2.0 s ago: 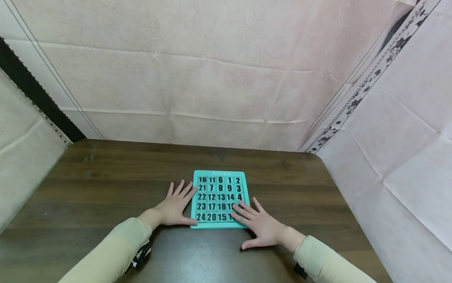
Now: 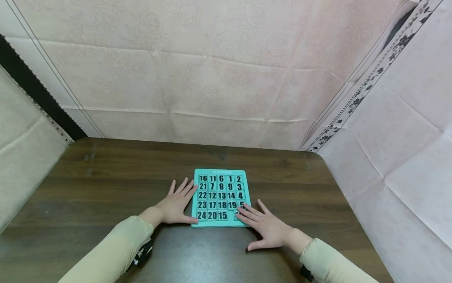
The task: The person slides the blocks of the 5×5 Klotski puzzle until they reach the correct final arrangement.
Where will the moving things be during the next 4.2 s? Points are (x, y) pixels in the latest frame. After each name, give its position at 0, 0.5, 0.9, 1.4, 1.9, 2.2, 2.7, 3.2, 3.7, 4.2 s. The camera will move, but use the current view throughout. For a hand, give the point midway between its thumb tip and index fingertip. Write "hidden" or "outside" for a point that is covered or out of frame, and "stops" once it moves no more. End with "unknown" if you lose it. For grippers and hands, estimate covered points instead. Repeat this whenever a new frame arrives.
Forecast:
number 15 tile: (222, 215) (222, 215) (222, 215) (222, 215) (223, 215) (225, 216) (229, 216) (233, 215) hidden hidden
right hand: (239, 230) (241, 231) (242, 228) (229, 228) (227, 231) unknown

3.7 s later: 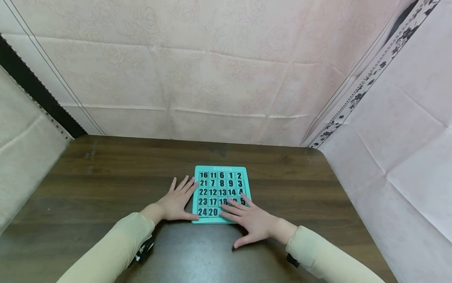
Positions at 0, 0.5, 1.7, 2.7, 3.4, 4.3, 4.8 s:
number 20 tile: (213, 212) hidden (223, 212) hidden hidden hidden hidden
number 24 tile: (203, 212) (203, 212) (203, 212) hidden (205, 212) (211, 212) (214, 212)

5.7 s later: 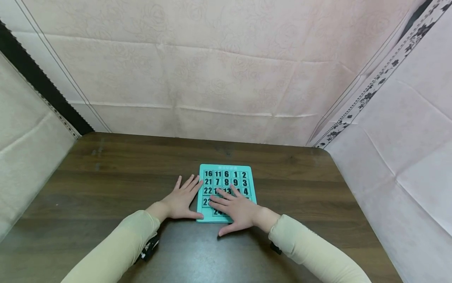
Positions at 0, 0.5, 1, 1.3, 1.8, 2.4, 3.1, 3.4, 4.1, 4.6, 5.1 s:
number 22 tile: (208, 190) (208, 190) (208, 190) (208, 190) (208, 191) hidden hidden hidden (207, 200) stops
right hand: (211, 217) (211, 225) (212, 227) (213, 215) (210, 205) unknown

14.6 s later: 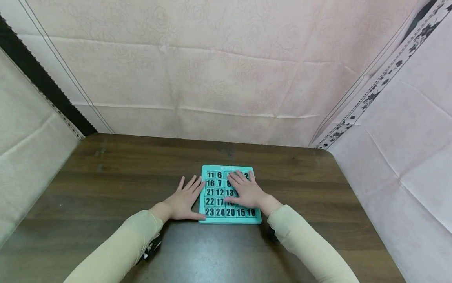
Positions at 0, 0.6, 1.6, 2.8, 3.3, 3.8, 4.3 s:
number 2 tile: (246, 175) (245, 175) (238, 176) stops

